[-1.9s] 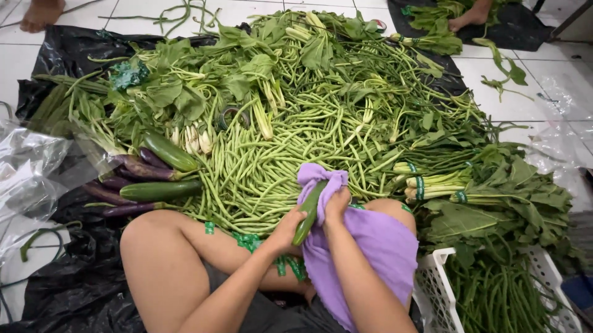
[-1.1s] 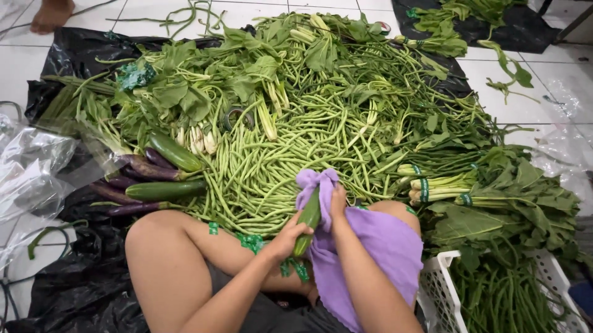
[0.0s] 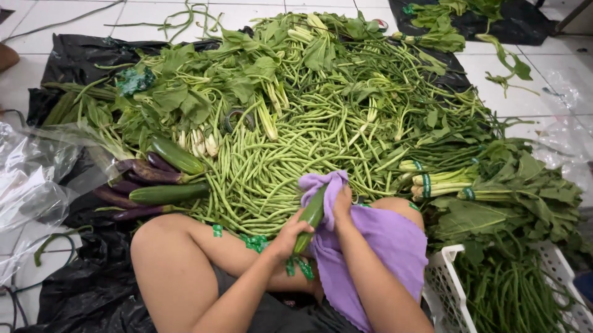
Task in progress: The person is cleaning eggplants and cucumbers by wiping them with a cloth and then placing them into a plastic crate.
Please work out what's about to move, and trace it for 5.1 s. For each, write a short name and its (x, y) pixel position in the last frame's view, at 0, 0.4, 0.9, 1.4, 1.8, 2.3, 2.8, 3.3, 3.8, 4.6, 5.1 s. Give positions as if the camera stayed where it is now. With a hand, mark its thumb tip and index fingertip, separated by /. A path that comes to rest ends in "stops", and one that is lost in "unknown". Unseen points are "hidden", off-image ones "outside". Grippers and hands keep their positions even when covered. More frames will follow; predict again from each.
green cucumber: (311, 217) (316, 217) (306, 201) (300, 199) (288, 181) (293, 187) (293, 184) (297, 187) (288, 176) (296, 173) (302, 171)
left hand: (312, 233)/(316, 211) (316, 231)/(321, 214) (313, 218)/(311, 201) (309, 210)/(301, 191) (290, 181)/(284, 184) (297, 190)/(290, 190) (294, 189)/(289, 190) (297, 194)/(293, 192) (280, 191)/(287, 191) (293, 220)/(299, 214) (288, 208)/(291, 198)
right hand: (335, 187)/(331, 183) (323, 179)/(322, 179) (314, 207)/(313, 191) (310, 196)/(308, 179) (298, 214)/(295, 193) (301, 216)/(299, 196) (296, 218)/(296, 196) (302, 206)/(302, 188) (296, 222)/(296, 198) (295, 214)/(293, 196) (300, 218)/(303, 187)

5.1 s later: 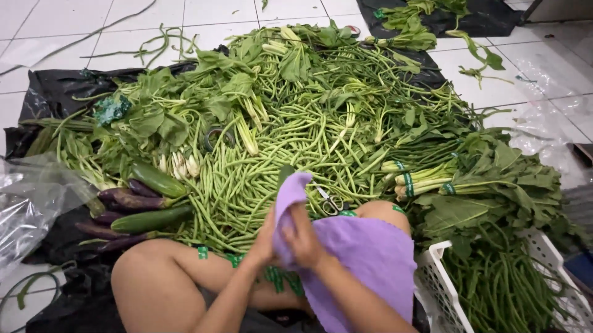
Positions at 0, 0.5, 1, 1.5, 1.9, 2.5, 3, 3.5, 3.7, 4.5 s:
green cucumber: (285, 178) (265, 182) (275, 177) (294, 217) (259, 196) (269, 199) (296, 259) (290, 282) hidden hidden
purple cloth: (352, 254) (340, 251) (351, 252) (354, 253) (353, 253) (352, 254) (353, 252) (351, 254) (349, 253) (345, 251)
left hand: (276, 216)/(279, 205) (276, 223)/(278, 211) (289, 217)/(299, 214) (276, 208)/(292, 206) (255, 199)/(266, 202) (262, 206)/(277, 206) (251, 209)/(265, 214) (248, 228)/(259, 226) (265, 224)/(272, 220) (265, 220)/(265, 203)
right hand: (285, 225)/(286, 194) (263, 252)/(251, 223) (274, 247)/(263, 209) (325, 183)/(310, 181) (290, 228)/(277, 217) (279, 229)/(283, 195) (296, 194)/(295, 175) (294, 216)/(280, 198) (282, 228)/(278, 196) (284, 233)/(284, 208)

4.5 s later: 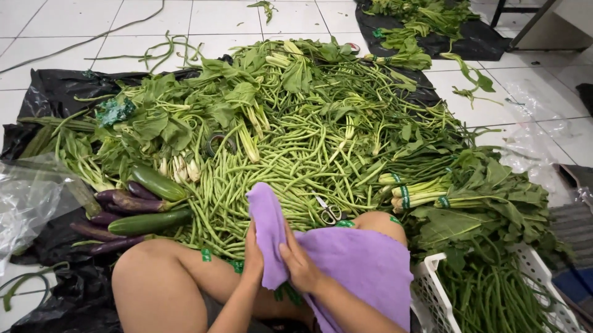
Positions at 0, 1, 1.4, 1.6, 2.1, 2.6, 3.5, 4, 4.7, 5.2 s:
green cucumber: hidden (302, 244) (304, 230) (280, 212) (295, 235) (286, 226) (262, 204) (265, 203) (262, 203) (267, 208)
left hand: (265, 231)/(265, 214) (308, 260)/(293, 236) (299, 240)/(304, 240) (282, 227)/(281, 215) (291, 238)/(297, 235) (284, 230)/(292, 228) (262, 217)/(276, 220) (265, 218)/(279, 225) (266, 223)/(274, 220) (270, 222)/(278, 219)
right hand: (285, 245)/(285, 220) (326, 197)/(314, 195) (312, 206)/(305, 196) (295, 229)/(291, 214) (308, 216)/(299, 202) (299, 218)/(295, 202) (282, 250)/(276, 227) (286, 246)/(280, 227) (285, 243)/(277, 221) (289, 243)/(281, 226)

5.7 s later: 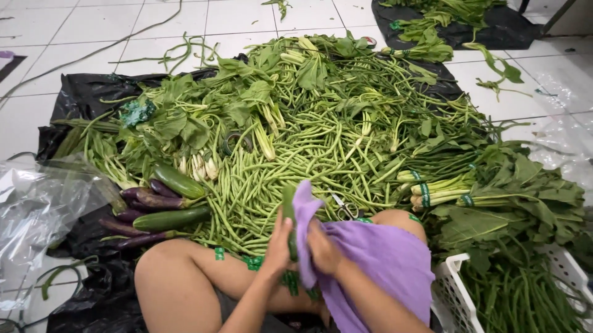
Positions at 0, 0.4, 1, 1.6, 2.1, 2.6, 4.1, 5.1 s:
green cucumber: (289, 215) (310, 241) (311, 242) (307, 241) (307, 247) (290, 235) (280, 200) (314, 237)
left hand: (289, 221)/(283, 203) (304, 238)/(304, 214) (305, 238)/(304, 217) (303, 236)/(300, 215) (301, 236)/(296, 216) (287, 225)/(281, 209) (286, 212)/(276, 194) (312, 243)/(314, 216)
right hand: (307, 231)/(299, 213) (318, 202)/(306, 195) (320, 206)/(311, 195) (315, 210)/(316, 198) (316, 205)/(305, 194) (301, 228)/(300, 206) (299, 232)/(297, 209) (325, 195)/(309, 194)

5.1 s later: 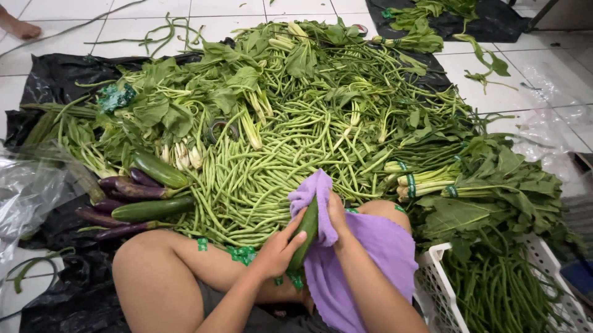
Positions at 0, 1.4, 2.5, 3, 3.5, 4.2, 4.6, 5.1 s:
green cucumber: (304, 231) (301, 236) (314, 234) (292, 221) (279, 182) (288, 213) (295, 233) (257, 188)
purple cloth: (357, 252) (358, 253) (360, 251) (356, 256) (340, 253) (351, 250) (354, 251) (352, 266)
left hand: (303, 237)/(305, 210) (296, 230)/(297, 210) (311, 241)/(308, 213) (290, 229)/(283, 201) (276, 214)/(276, 195) (290, 230)/(296, 215) (296, 227)/(297, 209) (260, 208)/(250, 196)
right hand: (315, 188)/(300, 187) (318, 194)/(317, 176) (333, 192)/(318, 186) (308, 210)/(298, 198) (275, 243)/(268, 222) (294, 212)/(282, 196) (337, 184)/(326, 186) (289, 216)/(289, 196)

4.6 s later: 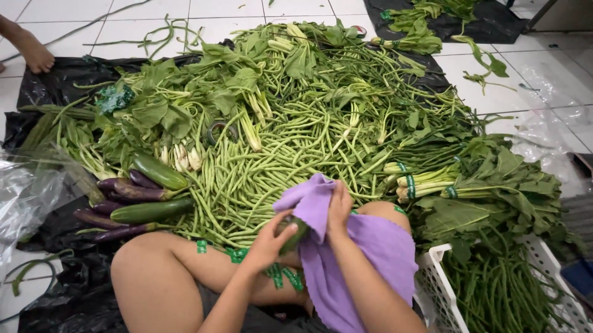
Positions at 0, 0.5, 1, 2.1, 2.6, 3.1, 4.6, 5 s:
green cucumber: (295, 233) (258, 188) (366, 192) outside outside outside hidden hidden
purple cloth: (354, 252) (353, 267) (352, 265) (305, 264) hidden hidden (345, 256) (345, 256)
left hand: (296, 227)/(297, 209) (260, 208)/(251, 196) (311, 265)/(322, 255) (265, 245)/(256, 246) unknown
right hand: (338, 185)/(327, 187) (289, 216)/(290, 196) (357, 194)/(353, 184) outside outside (564, 307)/(587, 301) (291, 184)/(284, 175) (280, 202)/(278, 196)

